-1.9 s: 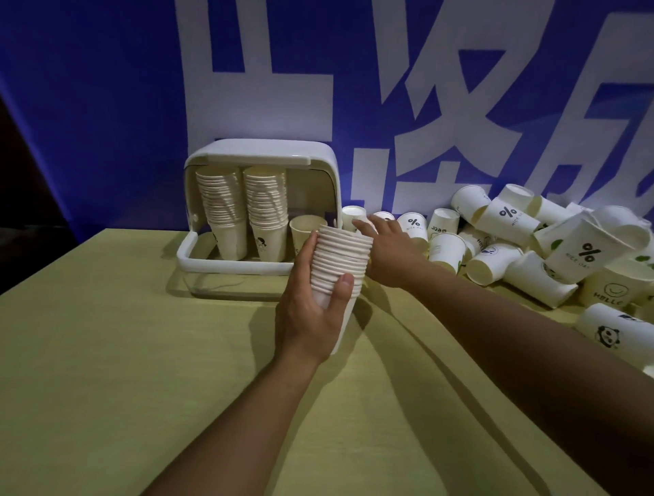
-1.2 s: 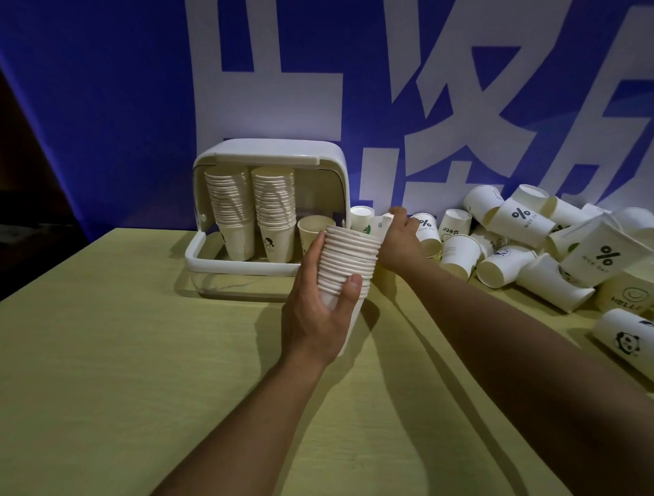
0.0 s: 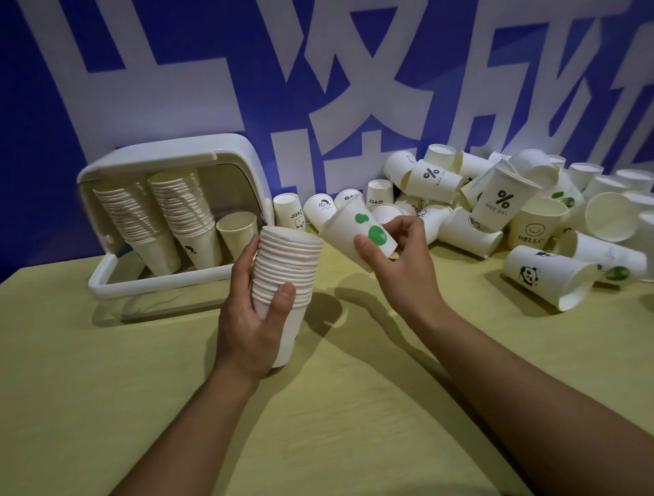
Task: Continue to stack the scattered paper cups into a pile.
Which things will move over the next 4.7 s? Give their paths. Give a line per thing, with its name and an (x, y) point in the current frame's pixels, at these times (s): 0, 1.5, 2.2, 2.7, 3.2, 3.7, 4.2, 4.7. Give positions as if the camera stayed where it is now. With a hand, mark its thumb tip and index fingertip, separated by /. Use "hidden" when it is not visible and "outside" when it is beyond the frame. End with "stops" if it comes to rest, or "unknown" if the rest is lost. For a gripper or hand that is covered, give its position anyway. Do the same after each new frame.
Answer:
tall stack of paper cups: (283, 291) (292, 293) (285, 292) (284, 292) (289, 295) (270, 289) (270, 290) (206, 197)
paper cup with green leaves: (387, 216) (387, 216) (379, 235) (364, 234) (321, 203) hidden hidden hidden
left hand: (288, 285)/(259, 236) (298, 289)/(273, 238) (291, 283)/(267, 234) (292, 284)/(267, 233) (294, 287)/(269, 236) (273, 277)/(248, 236) (286, 279)/(245, 232) (234, 214)/(138, 157)
right hand: (358, 237)/(385, 226) (324, 271)/(330, 224) (365, 216)/(389, 201) (350, 228)/(367, 200) (321, 207)/(353, 162) (289, 261)/(299, 220) (292, 266)/(302, 220) (303, 282)/(306, 254)

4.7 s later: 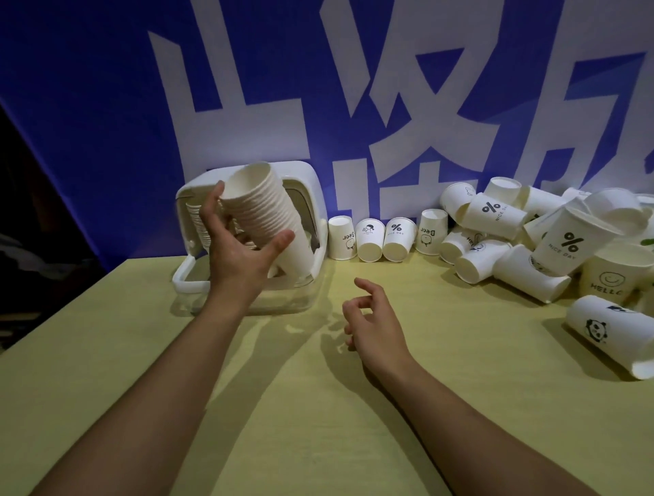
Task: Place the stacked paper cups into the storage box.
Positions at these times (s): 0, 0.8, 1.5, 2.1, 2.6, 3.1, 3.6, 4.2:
tall stack of paper cups: (268, 220) (288, 227) (285, 248) (285, 251) (278, 255) stops
paper cup with panda print: (613, 334) (613, 334) (613, 334) (613, 334) (613, 334) (612, 334) (565, 323) (328, 300)
left hand: (289, 235)/(221, 184) (309, 239)/(262, 196) (299, 249)/(257, 206) (305, 259)/(254, 209) (371, 292)/(347, 260) (415, 355)/(421, 334) (408, 359)/(415, 339) (360, 302)/(318, 243)
right hand: (344, 303)/(350, 277) (347, 309)/(341, 292) (346, 312)/(336, 302) (349, 317)/(336, 308) (426, 304)/(414, 298) (584, 333)/(601, 305) (550, 343)/(556, 292) (350, 266)/(354, 262)

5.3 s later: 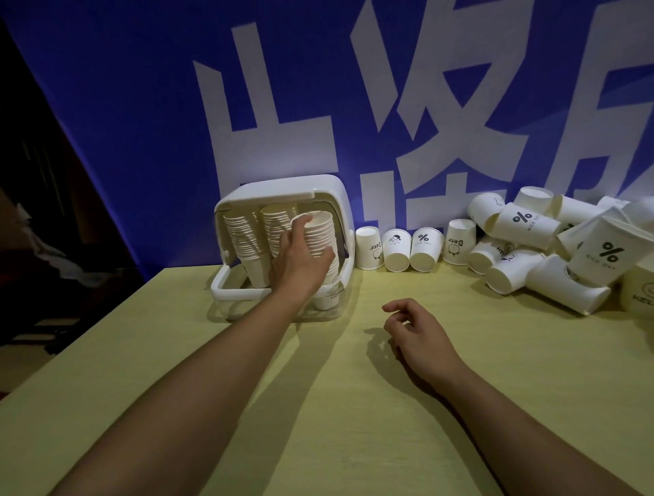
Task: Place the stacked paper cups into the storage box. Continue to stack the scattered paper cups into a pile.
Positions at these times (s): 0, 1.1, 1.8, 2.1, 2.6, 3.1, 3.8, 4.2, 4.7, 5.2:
tall stack of paper cups: (321, 258) (318, 236) (325, 245) (325, 245) hidden hidden hidden hidden hidden hidden
left hand: (329, 246)/(306, 215) (334, 227)/(298, 221) (499, 298)/(497, 281) outside outside outside outside outside outside outside
right hand: (389, 320)/(383, 309) (387, 324)/(376, 320) (538, 320)/(520, 314) outside outside outside outside outside outside outside

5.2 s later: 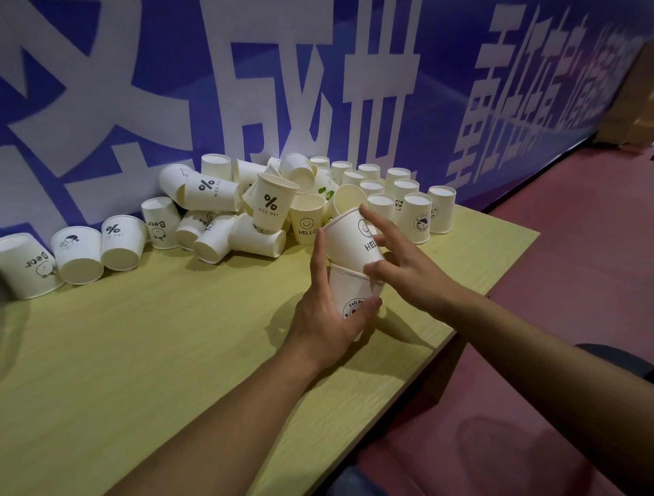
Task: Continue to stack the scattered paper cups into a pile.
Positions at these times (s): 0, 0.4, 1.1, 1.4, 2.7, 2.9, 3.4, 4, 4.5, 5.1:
paper cup with blue whale logo: (353, 301) (334, 290) (296, 278) (306, 280) (313, 287) (313, 286) (314, 287) (319, 290) (329, 297) (306, 284)
paper cup with HELLO smiley: (353, 239) (329, 240) hidden hidden hidden hidden hidden hidden hidden hidden
paper cup with cartoon face: (415, 218) (415, 218) (415, 218) (415, 218) (410, 224) (409, 225) (414, 230) (404, 221) (338, 219) hidden
left hand: (383, 294)/(314, 227) (362, 280)/(296, 219) (316, 254)/(280, 235) (317, 256)/(285, 226) (322, 257)/(301, 232) (322, 258)/(302, 231) (323, 259)/(303, 233) (328, 263)/(311, 237) (344, 270)/(317, 225) (312, 254)/(283, 227)
right hand: (363, 265)/(362, 201) (343, 253)/(338, 205) (329, 253)/(322, 217) (341, 256)/(328, 222) (384, 202)/(392, 174) (385, 218)/(394, 196) (404, 218)/(407, 190) (403, 219)/(421, 191) (337, 230)/(348, 172) (339, 240)/(339, 208)

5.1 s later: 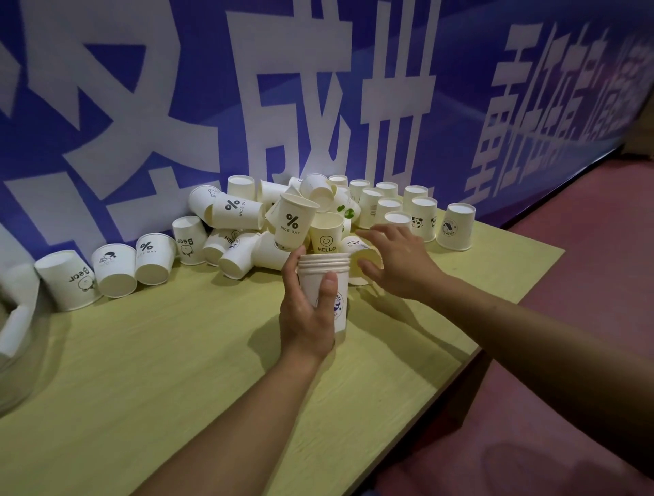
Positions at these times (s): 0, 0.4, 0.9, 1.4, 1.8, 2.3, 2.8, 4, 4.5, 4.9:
paper cup with blue whale logo: (327, 302) (324, 301) (329, 303) (347, 316) (341, 310) (354, 294) (401, 261) (404, 268) (384, 257) (366, 253)
paper cup with small dark print: (360, 258) (358, 259) (364, 241) (344, 224) (335, 235) hidden hidden hidden hidden hidden
paper cup with blue whale logo: (457, 226) (457, 226) (457, 226) (457, 226) (457, 226) (457, 226) (457, 226) (407, 196) hidden hidden
paper cup with black cartoon print: (398, 222) (398, 222) (398, 222) (398, 222) (398, 222) (398, 222) (398, 222) (398, 222) (398, 222) (399, 236)
left hand: (333, 272)/(305, 246) (330, 272)/(303, 247) (336, 272)/(312, 244) (361, 286)/(339, 245) (353, 279)/(313, 237) (356, 260)/(326, 232) (412, 231)/(387, 213) (418, 233)/(388, 206) (386, 225)/(351, 203) (360, 227)/(327, 216)
right hand: (358, 258)/(358, 227) (345, 263)/(358, 241) (361, 250)/(381, 205) (348, 233)/(368, 211) (343, 248)/(352, 201) (374, 241)/(368, 235) (428, 215)/(427, 206) (408, 213)/(425, 171) (409, 197)/(388, 194) (386, 230)/(395, 223)

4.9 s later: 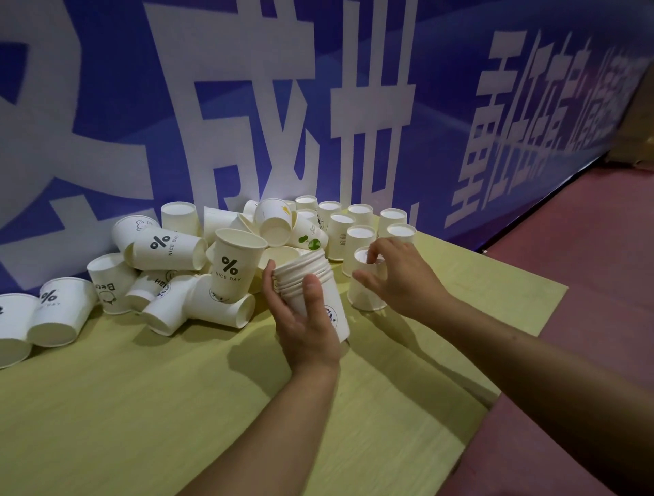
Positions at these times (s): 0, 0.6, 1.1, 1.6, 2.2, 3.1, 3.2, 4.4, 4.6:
paper cup with blue whale logo: (319, 311) (345, 325) (356, 326) (345, 321) (337, 318) (345, 328) stops
paper cup with black cartoon print: (367, 279) (385, 224) (368, 232) (333, 256) hidden hidden hidden hidden hidden
paper cup with panda print: (401, 235) (401, 235) (401, 235) (401, 235) (398, 251) (419, 271) (417, 265) hidden hidden
left hand: (307, 280)/(272, 259) (347, 281)/(316, 250) (375, 285)/(333, 242) (354, 280)/(307, 243) (338, 280)/(302, 247) (349, 282)/(319, 260) (349, 282)/(321, 259) (336, 275)/(306, 250) (338, 277)/(309, 251)
right hand: (351, 271)/(364, 261) (396, 220)/(421, 200) (375, 246)/(385, 163) (359, 257)/(348, 231) (372, 251)/(378, 232) (400, 272)/(404, 239) (402, 264)/(407, 230) (378, 227)/(368, 220) (388, 235)/(398, 209)

